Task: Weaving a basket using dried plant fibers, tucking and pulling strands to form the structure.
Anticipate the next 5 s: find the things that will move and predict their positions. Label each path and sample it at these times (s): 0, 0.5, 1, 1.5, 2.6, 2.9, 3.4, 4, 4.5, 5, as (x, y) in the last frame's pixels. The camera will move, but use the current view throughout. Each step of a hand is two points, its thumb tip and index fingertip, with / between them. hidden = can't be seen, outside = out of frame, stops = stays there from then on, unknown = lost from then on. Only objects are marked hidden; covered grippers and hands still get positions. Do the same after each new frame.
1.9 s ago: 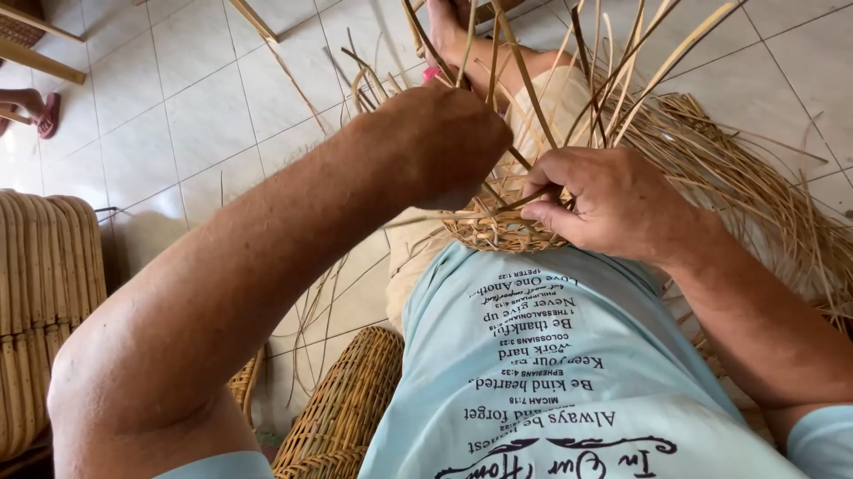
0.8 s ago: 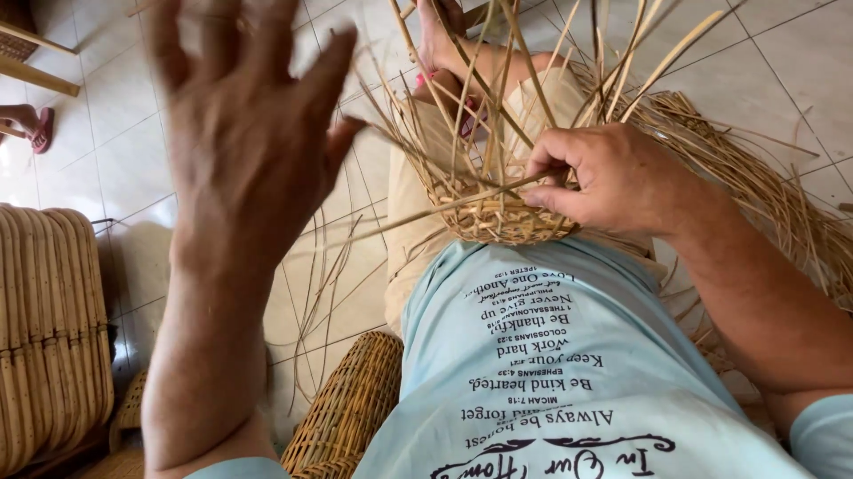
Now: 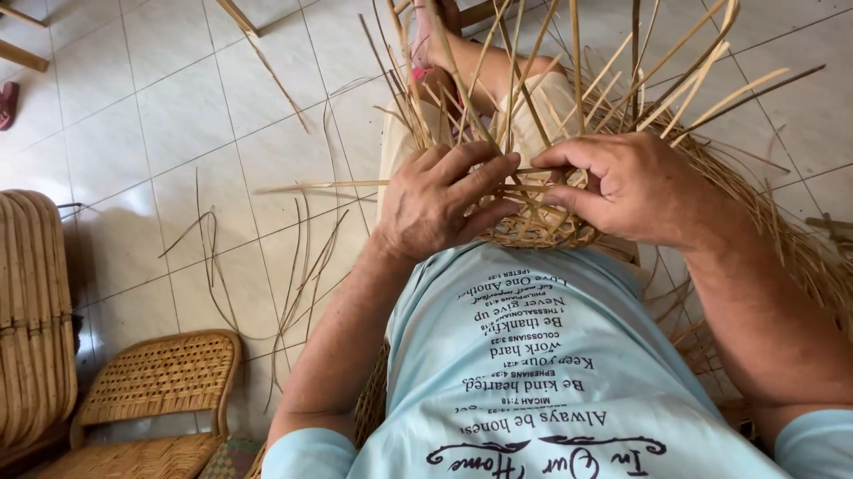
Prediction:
left hand: (521, 206)/(514, 156) (488, 249)/(469, 235) (494, 102)/(502, 41) (490, 125)/(498, 114) (492, 164)/(476, 132) (505, 172)/(510, 174) (512, 204)/(516, 193) (512, 225)/(512, 203) (516, 217)/(513, 167) (516, 213)/(523, 175)
right hand: (544, 207)/(536, 164) (541, 188)/(536, 168) (540, 170)/(536, 171) (544, 166)/(542, 171) (531, 182)/(536, 176) (538, 176)/(535, 173) (521, 157)/(524, 172) (535, 169)/(537, 193) (533, 209)/(537, 183) (538, 213)/(537, 185)

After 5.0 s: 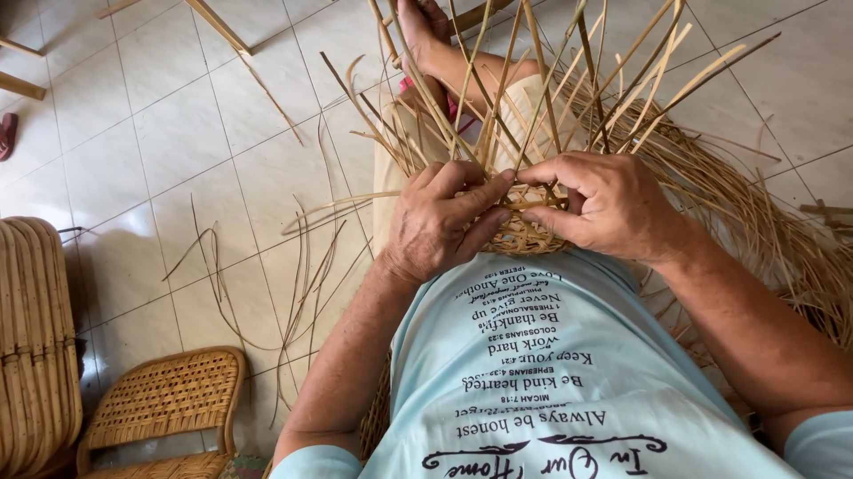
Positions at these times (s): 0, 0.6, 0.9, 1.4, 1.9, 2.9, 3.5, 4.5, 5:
partly woven wicker basket: (525, 216) (539, 213) (541, 212) (538, 216) (533, 222) (516, 210) (518, 211) (493, 211) (492, 211)
left hand: (509, 212)/(514, 175) (519, 215)/(525, 180) (519, 214)/(527, 179) (516, 219)/(524, 180) (517, 216)/(523, 183) (498, 229)/(500, 173) (495, 236)/(495, 184) (203, 277)/(131, 250) (447, 238)/(439, 204)
right hand: (531, 211)/(529, 184) (545, 171)/(542, 171) (589, 140)/(574, 177) (569, 177)/(564, 151) (544, 206)/(517, 176) (557, 210)/(540, 182) (564, 188)/(549, 181) (529, 205)/(513, 179) (522, 205)/(506, 180)

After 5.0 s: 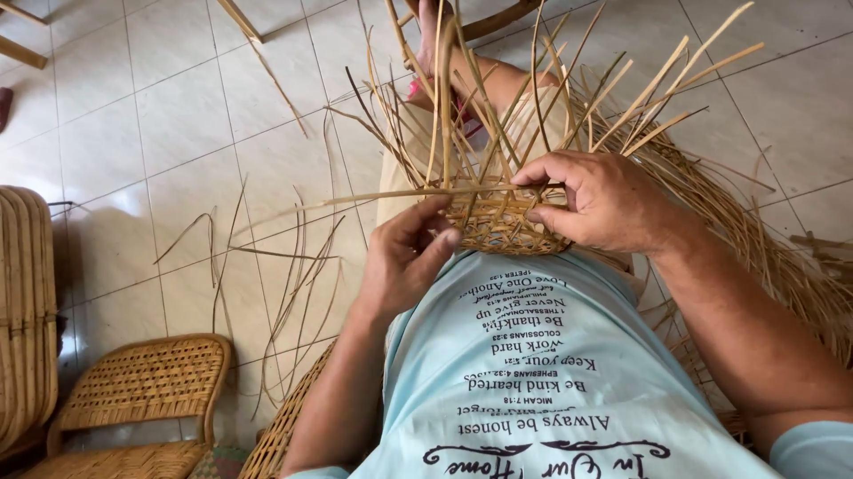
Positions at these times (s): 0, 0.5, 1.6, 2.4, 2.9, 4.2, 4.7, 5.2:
partly woven wicker basket: (504, 213) (500, 216) (505, 221) (505, 216) (498, 213) (516, 215) (517, 216) (527, 219)
left hand: (458, 236)/(452, 202) (451, 203)/(460, 178) (541, 128)/(528, 125) (489, 181)/(487, 172) (476, 285)/(486, 273) (488, 207)/(495, 200) (487, 191)/(504, 185) (493, 195)/(512, 192)
right hand: (534, 209)/(520, 183) (522, 198)/(513, 189) (518, 202)/(522, 187) (525, 206)/(521, 203) (525, 191)/(526, 190) (525, 209)/(519, 186) (530, 209)/(525, 181) (535, 182)/(512, 166)

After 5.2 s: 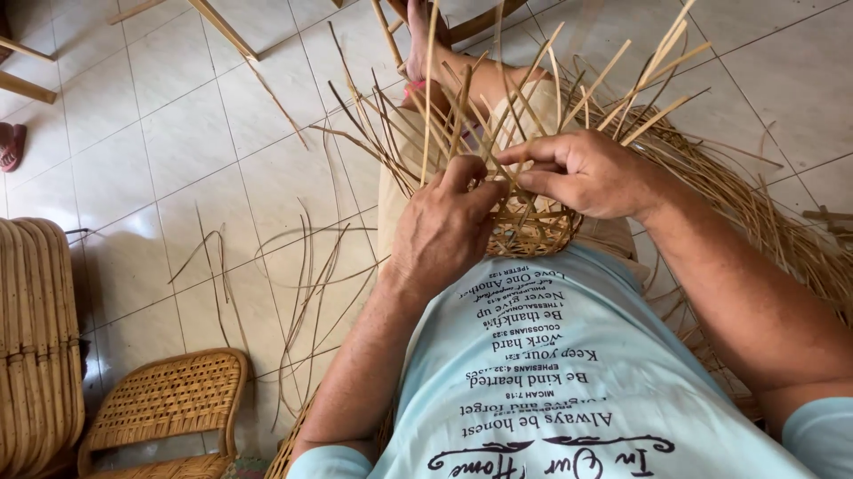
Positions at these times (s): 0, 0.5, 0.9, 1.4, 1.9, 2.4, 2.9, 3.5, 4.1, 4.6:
partly woven wicker basket: (520, 217) (523, 220) (514, 218) (509, 214) (495, 223) (496, 212) (481, 218) (483, 214) (495, 224) (487, 227)
left hand: (484, 195)/(503, 192) (514, 196)/(501, 199) (502, 195)/(495, 188) (473, 198)/(480, 193) (456, 211)/(460, 206) (452, 214)/(455, 185) (412, 217)/(410, 204) (297, 245)/(267, 225) (482, 203)/(476, 201) (479, 162)/(465, 148)
right hand: (526, 179)/(502, 165) (523, 192)/(512, 190) (518, 187)/(502, 185) (553, 171)/(562, 125) (527, 210)/(512, 195) (548, 193)/(548, 186) (516, 190)/(512, 191) (511, 192)/(511, 189) (503, 195)/(500, 206) (495, 202)/(494, 209)

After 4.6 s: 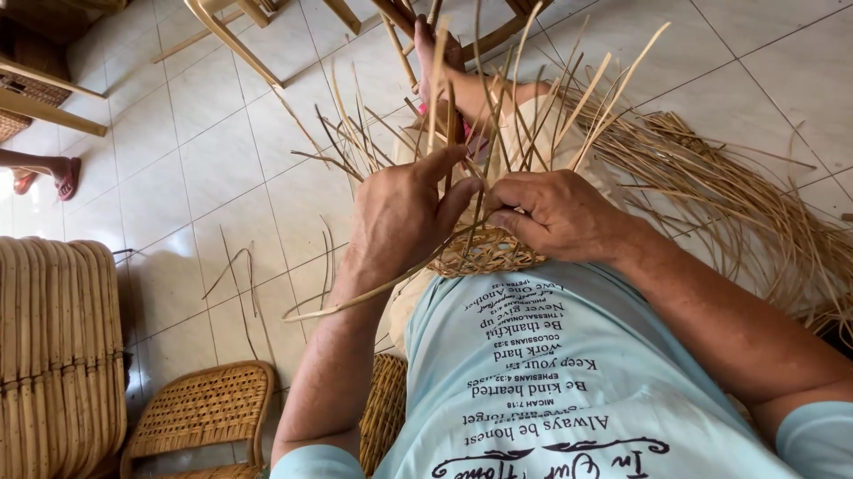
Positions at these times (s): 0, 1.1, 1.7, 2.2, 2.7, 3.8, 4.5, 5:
partly woven wicker basket: (485, 237) (481, 239) (470, 231) (480, 229) (482, 228) (495, 228) stops
left hand: (474, 175)/(461, 162) (470, 195)/(478, 163) (340, 247)/(331, 173) (376, 296)/(395, 276) (467, 250)/(458, 213) (476, 216)/(478, 209) (485, 219)/(490, 213) (495, 222)/(489, 213)
right hand: (492, 213)/(493, 219) (489, 216)/(485, 221) (496, 214)/(495, 222) (504, 208)/(503, 215) (493, 207)/(498, 208) (520, 214)/(507, 204) (492, 188)/(491, 141) (500, 189)/(508, 155)

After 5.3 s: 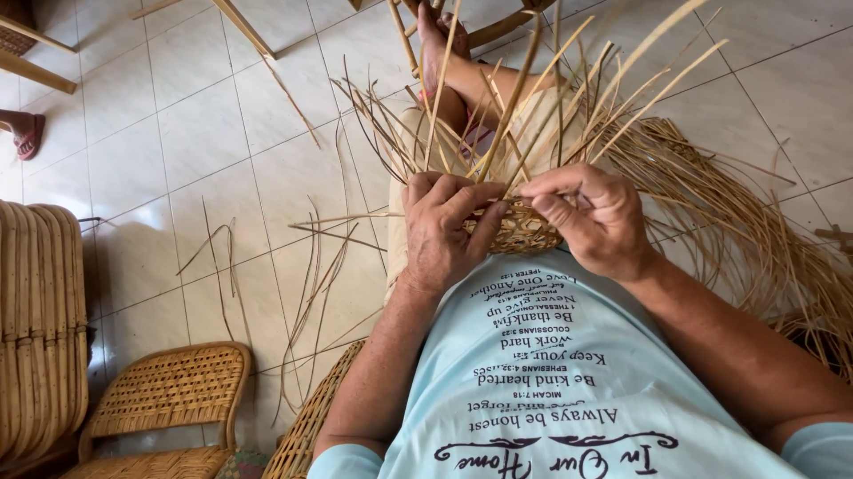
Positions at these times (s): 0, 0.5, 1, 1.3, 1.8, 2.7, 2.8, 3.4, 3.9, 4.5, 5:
left hand: (505, 202)/(504, 188) (514, 219)/(513, 204) (486, 209)/(493, 190) (489, 210)/(487, 184) (484, 204)/(483, 196) (475, 206)/(475, 202) (475, 208)/(474, 204) (471, 202)/(473, 196) (470, 207)/(471, 204) (476, 211)/(475, 208) (448, 280)/(446, 262)
right hand: (542, 198)/(531, 201) (527, 186)/(519, 134) (512, 222)/(502, 203) (531, 213)/(523, 199) (534, 194)/(513, 189) (516, 218)/(503, 195) (515, 218)/(508, 201) (538, 199)/(517, 201) (546, 192)/(517, 189) (530, 212)/(514, 207) (522, 205)/(516, 195)

